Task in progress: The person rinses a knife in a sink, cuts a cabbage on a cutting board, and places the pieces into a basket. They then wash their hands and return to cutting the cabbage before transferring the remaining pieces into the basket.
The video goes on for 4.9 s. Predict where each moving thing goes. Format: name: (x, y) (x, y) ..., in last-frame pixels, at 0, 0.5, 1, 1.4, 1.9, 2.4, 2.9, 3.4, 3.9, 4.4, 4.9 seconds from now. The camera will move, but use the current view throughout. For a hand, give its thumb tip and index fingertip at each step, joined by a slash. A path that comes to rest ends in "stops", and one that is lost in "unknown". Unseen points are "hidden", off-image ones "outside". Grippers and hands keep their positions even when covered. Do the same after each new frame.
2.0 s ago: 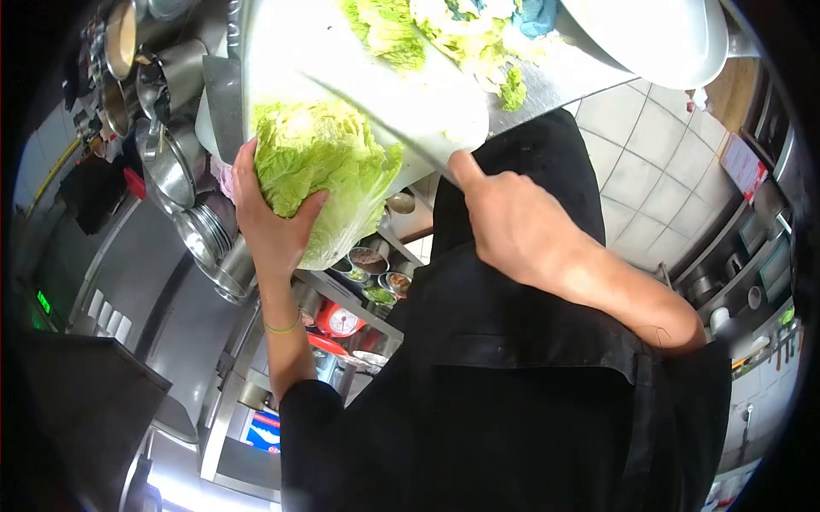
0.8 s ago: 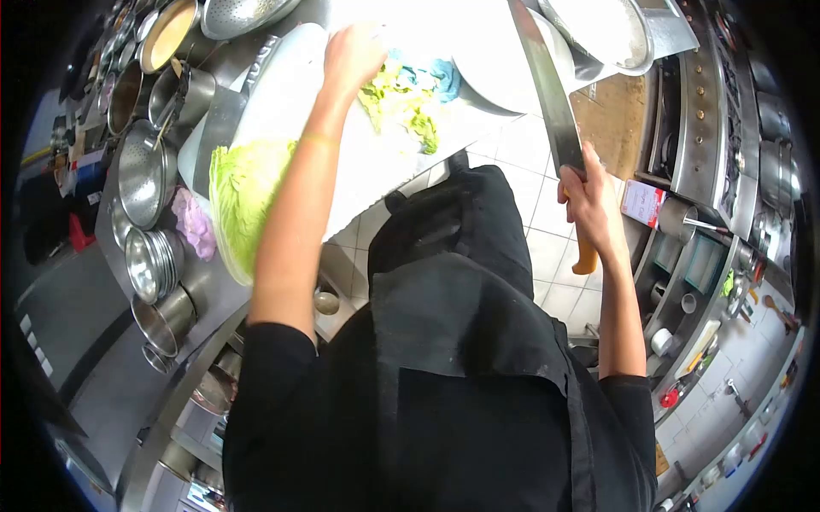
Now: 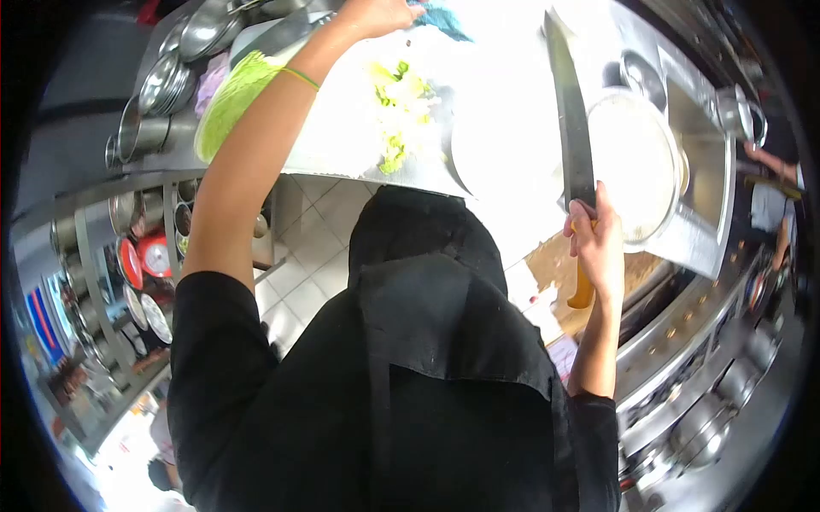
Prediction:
orange-handled knife: (577, 160) (350, 13) (303, 30) (301, 43) stops
blue cloth: (439, 19) (347, 38) (318, 54) (353, 46) (459, 38) stops
bunch of cabbage leaf scraps: (400, 109) (400, 109) (400, 109) (400, 109) (400, 109) (377, 154) (390, 191) (371, 233) (365, 234) (430, 219) (609, 341)
left hand: outside (341, 50)/(340, 46) (342, 104)/(345, 90) (367, 193)/(402, 196) (368, 177)/(406, 183) (376, 169)/(406, 168) (380, 172)/(397, 170) (371, 205)/(390, 212) (372, 210)/(370, 223) (431, 203)/(440, 210) (635, 346)/(631, 356)
right hand: (579, 207)/(588, 185) (397, 29)/(375, 5) (289, 37)/(284, 30) (369, 36)/(348, 38) (397, 35)/(411, 21) (356, 131)/(364, 110) (358, 198)/(366, 174) (351, 249)/(373, 218) (404, 126)/(419, 102) (395, 252)/(414, 221) (624, 384)/(636, 384)

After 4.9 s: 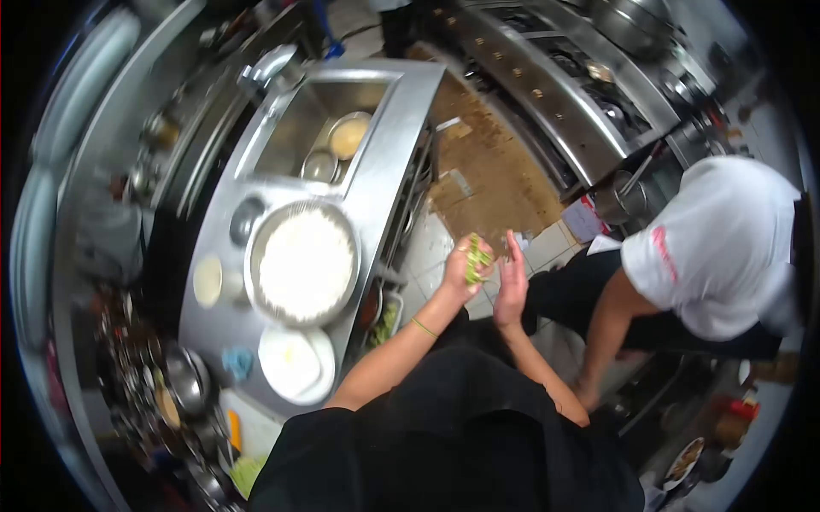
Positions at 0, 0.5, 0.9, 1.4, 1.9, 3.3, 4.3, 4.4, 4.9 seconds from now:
orange-handled knife: (232, 442) (232, 442) (232, 442) (232, 442) (232, 442) (232, 442) (265, 438) (281, 436) (297, 465)
napa cabbage: (249, 476) (249, 476) (249, 476) (249, 476) (249, 476) (249, 476) (263, 481) stops
bunch of cabbage leaf scraps: (475, 260) (537, 129) (411, 40) (310, 52) (310, 52) hidden hidden hidden hidden
left hand: (470, 234)/(479, 242) (541, 123)/(535, 106) (407, 34)/(388, 31) (273, 116)/(275, 110) (297, 128)/(295, 125) (490, 332)/(482, 332) (280, 495)/(239, 486) (279, 495)/(240, 483) (274, 486)/(238, 469)
right hand: (495, 267)/(509, 235) (533, 116)/(518, 108) (402, 28)/(395, 35) (329, 31)/(327, 32) (292, 143)/(290, 149) (457, 339)/(422, 348) (284, 442)/(268, 442) (308, 445)/(293, 439) (310, 482)/(307, 476)

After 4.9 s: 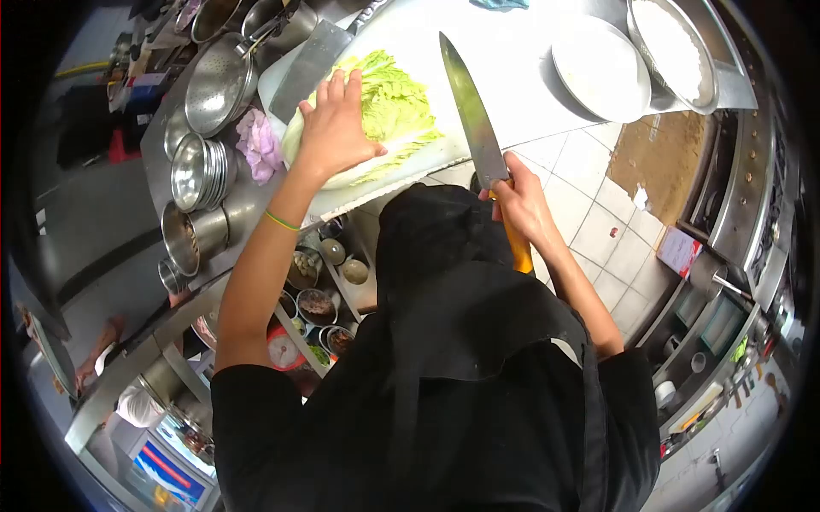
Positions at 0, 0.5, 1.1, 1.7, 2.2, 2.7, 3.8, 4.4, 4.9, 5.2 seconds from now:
orange-handled knife: (482, 141) (461, 143) (445, 70) (428, 35) (359, 32) (324, 89) (366, 105) (441, 126) (434, 146) (461, 153)
napa cabbage: (365, 119) (364, 121) (366, 114) (378, 130) (375, 135) (377, 131) (386, 130) (392, 131) (388, 123) (389, 103)
left hand: (382, 141)/(359, 70) (370, 142)/(356, 72) (305, 140)/(282, 140) (378, 120)/(326, 119) (371, 131)/(326, 139) (370, 136)/(317, 144) (328, 120)/(299, 114) (328, 121)/(309, 108) (312, 147)/(310, 129) (302, 158)/(301, 141)
right hand: (498, 178)/(492, 168) (473, 195)/(484, 183) (491, 80)/(476, 62) (452, 40)/(441, 35) (356, 25)/(346, 12) (344, 77)/(341, 61) (389, 105)/(369, 90) (454, 132)/(438, 114) (482, 161)/(467, 147) (525, 173)/(504, 154)

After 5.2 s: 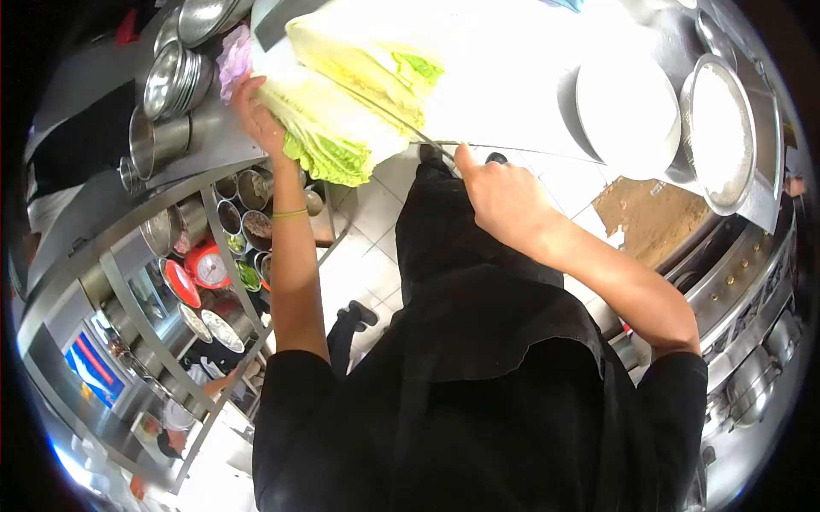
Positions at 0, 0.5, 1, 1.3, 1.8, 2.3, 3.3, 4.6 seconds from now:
orange-handled knife: (423, 138) (348, 99) (428, 158) (483, 176) (590, 161) (531, 286) (466, 118) (395, 68)
napa cabbage: (365, 64) (365, 64) (365, 64) (365, 64) (365, 64) (378, 69) (353, 86) (348, 86)
napa cabbage half: (323, 128) (327, 133) (331, 143) (299, 147) (230, 121) stops
left hand: (257, 97)/(262, 78) (254, 117)/(253, 93) (278, 134)/(275, 117) (243, 161)/(257, 140) (216, 181)/(231, 157) (332, 48)/(361, 15) (370, 102)/(339, 29) (352, 130)/(343, 53)
right hand: (482, 188)/(468, 159) (378, 118)/(372, 98) (485, 205)/(467, 173) (536, 221)/(518, 187) (617, 206)/(614, 188) (523, 307)/(526, 303) (493, 171)/(499, 149) (414, 90)/(415, 74)

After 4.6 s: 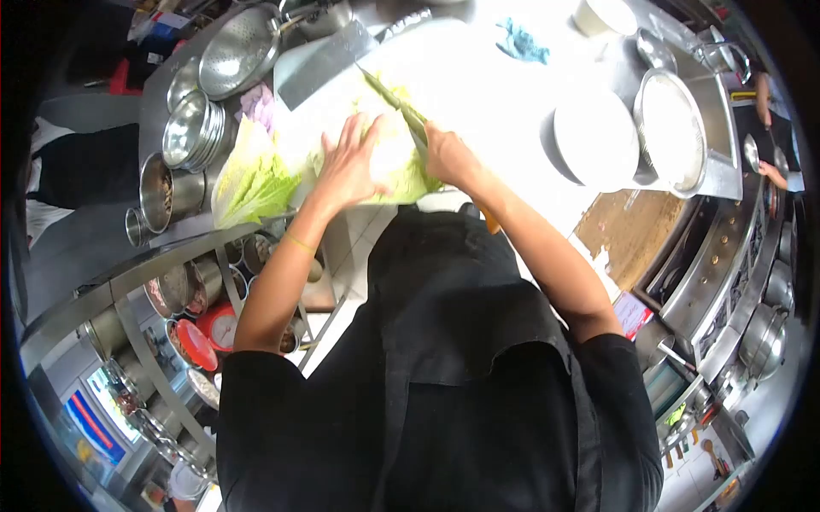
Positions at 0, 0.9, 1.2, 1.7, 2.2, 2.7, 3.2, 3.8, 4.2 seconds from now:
orange-handled knife: (416, 128) (441, 162) (436, 165) (435, 142) (410, 131) (411, 167) (396, 159) (402, 152) (392, 172)
napa cabbage: (381, 143) (387, 137) (392, 131) (387, 143) (376, 143) (375, 147) (375, 142) (374, 144) (385, 145)
left hand: (386, 182)/(379, 114) (388, 155)/(365, 111) (393, 151)/(367, 107) (383, 168)/(356, 116) (373, 177)/(349, 130) (371, 168)/(354, 132) (371, 170)/(356, 133) (361, 181)/(341, 140) (350, 176)/(338, 139)
right hand: (434, 146)/(432, 133) (472, 200)/(470, 178) (458, 186)/(449, 164) (454, 172)/(454, 147) (425, 149)/(421, 130) (444, 201)/(441, 176) (420, 185)/(410, 164) (425, 177)/(424, 156) (429, 205)/(424, 187)

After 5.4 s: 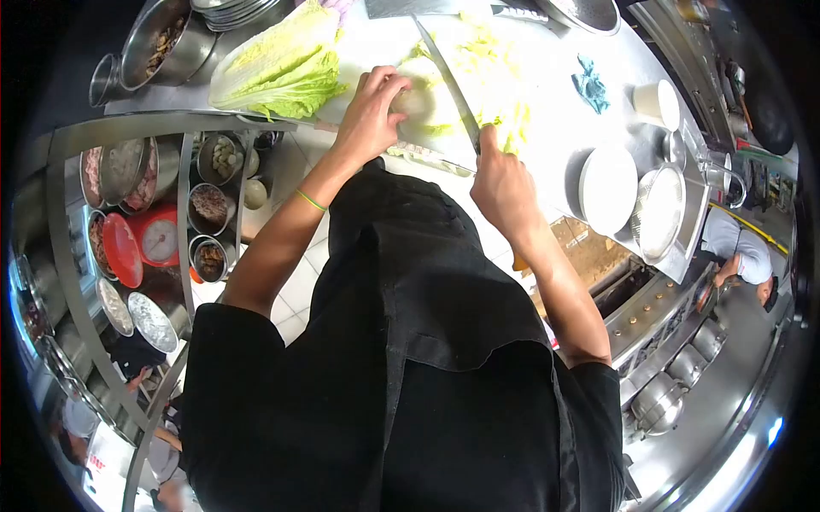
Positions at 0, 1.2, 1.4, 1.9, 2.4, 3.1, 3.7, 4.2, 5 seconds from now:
orange-handled knife: (465, 115) (433, 121) (490, 123) (652, 228) (655, 272) (664, 284) (672, 297) (675, 261) (575, 136)
napa cabbage: (438, 96) (458, 83) stops
pale cabbage core piece: hidden (378, 115) (385, 118) (630, 113) (738, 152) (720, 254) hidden hidden hidden
left hand: (401, 112)/(408, 86) (358, 126)/(369, 118) (360, 128)/(368, 124) (642, 115)/(628, 91) (745, 151)/(740, 154) (728, 253)/(721, 252) (733, 237)/(732, 246) (426, 131)/(429, 113) (443, 101)/(394, 76)
right hand: (485, 156)/(488, 140) (445, 140)/(446, 126) (500, 147)/(495, 132) (649, 253)/(649, 231) (648, 286)/(650, 276) (659, 300)/(660, 291) (667, 311)/(670, 300) (685, 282)/(684, 276) (594, 154)/(585, 141)

